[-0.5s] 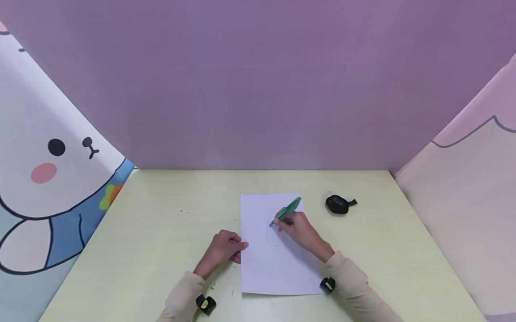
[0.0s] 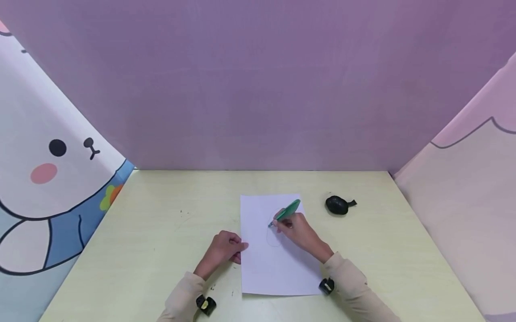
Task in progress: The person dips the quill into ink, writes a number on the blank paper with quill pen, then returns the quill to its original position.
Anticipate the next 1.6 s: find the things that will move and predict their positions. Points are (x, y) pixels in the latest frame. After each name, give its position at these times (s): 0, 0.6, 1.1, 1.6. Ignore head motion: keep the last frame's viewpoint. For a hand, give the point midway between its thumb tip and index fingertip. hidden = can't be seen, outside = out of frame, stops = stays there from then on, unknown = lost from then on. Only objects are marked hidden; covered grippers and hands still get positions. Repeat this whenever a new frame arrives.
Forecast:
green feather quill pen: (285, 213) (291, 209) (294, 215) (291, 225)
right hand: (272, 223) (276, 215) (281, 216) (286, 214)

